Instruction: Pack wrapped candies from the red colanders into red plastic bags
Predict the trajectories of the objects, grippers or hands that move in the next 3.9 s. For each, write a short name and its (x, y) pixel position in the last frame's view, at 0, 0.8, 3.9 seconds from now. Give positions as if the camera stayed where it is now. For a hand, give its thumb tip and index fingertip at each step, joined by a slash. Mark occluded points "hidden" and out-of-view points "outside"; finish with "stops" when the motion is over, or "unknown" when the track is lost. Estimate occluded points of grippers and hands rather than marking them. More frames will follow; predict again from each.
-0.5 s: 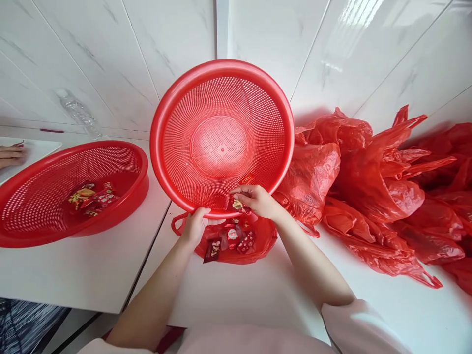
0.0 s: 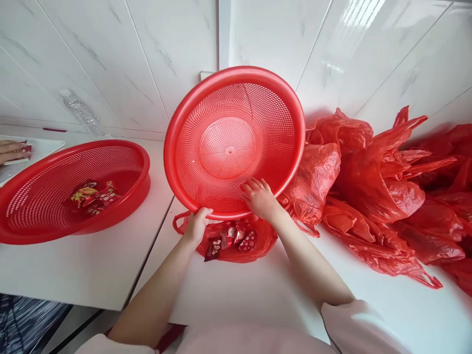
red plastic colander: (233, 145) (191, 128) (48, 188)
red plastic bag: (232, 241) (232, 241) (228, 228)
left hand: (212, 208)/(210, 215) (195, 201)/(198, 197) (178, 205)/(180, 209)
right hand: (242, 195)/(241, 187) (243, 201)/(234, 184) (276, 210)/(283, 210)

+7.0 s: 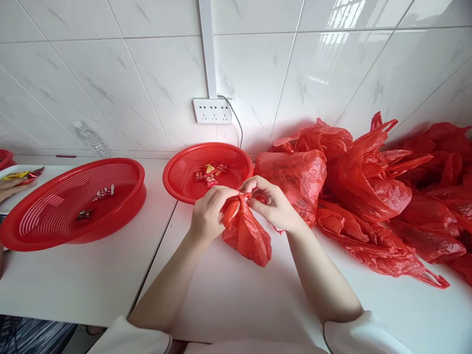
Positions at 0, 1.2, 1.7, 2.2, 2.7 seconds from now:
red plastic bag: (246, 230) (232, 205) (194, 238) (190, 243) (260, 235)
left hand: (234, 201)/(239, 195) (165, 175)/(167, 199) (197, 191)/(193, 208) (188, 189)/(184, 206) (208, 225)/(195, 237)
right hand: (246, 201)/(247, 198) (386, 165)/(390, 180) (209, 262)/(185, 258) (205, 258)/(212, 267) (316, 220)/(324, 237)

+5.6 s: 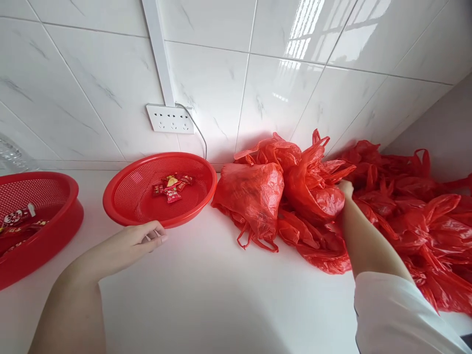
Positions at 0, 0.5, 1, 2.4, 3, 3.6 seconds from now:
red plastic bag: hidden (359, 162) (181, 288) (194, 261) (187, 282) (188, 282)
right hand: (329, 161)/(330, 155) (294, 182)/(283, 179) (271, 288)/(269, 285) unknown

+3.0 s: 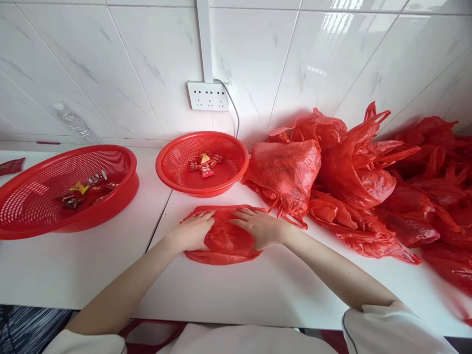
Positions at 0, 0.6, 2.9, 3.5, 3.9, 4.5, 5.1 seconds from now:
red plastic colander: (202, 163) (203, 163) (213, 147) (214, 148) (211, 145) (227, 138) (216, 145)
gold and red wrapped candies: (205, 158) (205, 158) (205, 158) (205, 158) (205, 158) (205, 158) (226, 198)
left hand: (211, 247)/(214, 230) (190, 187)/(196, 199) (202, 200)/(204, 194) (202, 199)/(204, 193) (201, 198)/(203, 191) (204, 202)/(206, 197) (201, 200)/(205, 197)
right hand: (251, 247)/(230, 221) (240, 225)/(232, 213) unknown

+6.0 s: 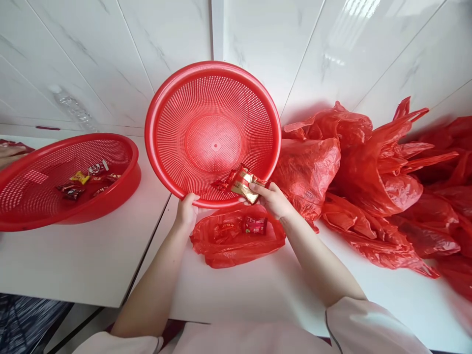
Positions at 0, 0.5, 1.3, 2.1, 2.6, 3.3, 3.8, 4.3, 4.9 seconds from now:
red plastic colander: (213, 136) (215, 136) (233, 137) (201, 133) (243, 137) (215, 133) (236, 136) (208, 133) (238, 113)
gold and red wrapped candies: (246, 186) (244, 210) (235, 223) stops
shiny red wrapped candy: (221, 186) (221, 186) (234, 194) (241, 233) hidden hidden hidden hidden hidden
red wrapped candy: hidden (232, 179) (232, 179) (232, 179) (245, 196) hidden hidden hidden hidden
dark red and white wrapped candy: (243, 169) (243, 169) (243, 169) (243, 169) (243, 169) (243, 169) (245, 201) (244, 231) hidden
left hand: (200, 195)/(200, 194) (200, 195)/(203, 193) (211, 200)/(214, 199) (198, 194)/(197, 197) (211, 203)/(209, 205) (201, 197)/(202, 192) (199, 197)/(202, 192) (191, 193)/(192, 187) (159, 182)/(136, 173)
right hand: (250, 186)/(244, 185) (244, 220)/(232, 209) (230, 212)/(227, 191) (246, 193)/(241, 189) (238, 211)/(233, 194) (240, 205)/(234, 206) (239, 204)/(233, 196) (243, 206)/(239, 210) (268, 179)/(277, 170)

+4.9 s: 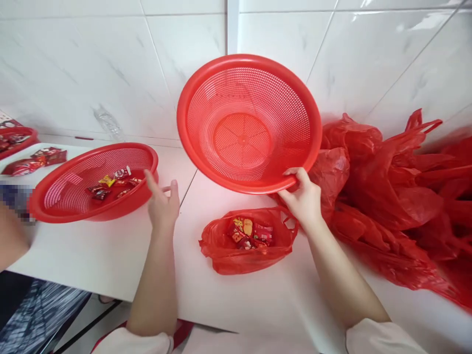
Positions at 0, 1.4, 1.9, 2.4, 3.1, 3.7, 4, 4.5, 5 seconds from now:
red plastic colander: (96, 183) hidden hidden (226, 166) stops
red plastic colander: (249, 125) (59, 278) (90, 210) (103, 175) stops
red plastic bag: (247, 241) (247, 241) (247, 241) (247, 241) (258, 241) (270, 219) (269, 201) (259, 216) (249, 215)
right hand: (276, 185)/(284, 176) (182, 270)/(173, 248) (137, 227)/(146, 204) (234, 219)/(223, 209) (299, 207)/(300, 210) (343, 169)/(336, 166) (347, 164)/(327, 156) (268, 204)/(259, 191) (274, 226)/(275, 225)

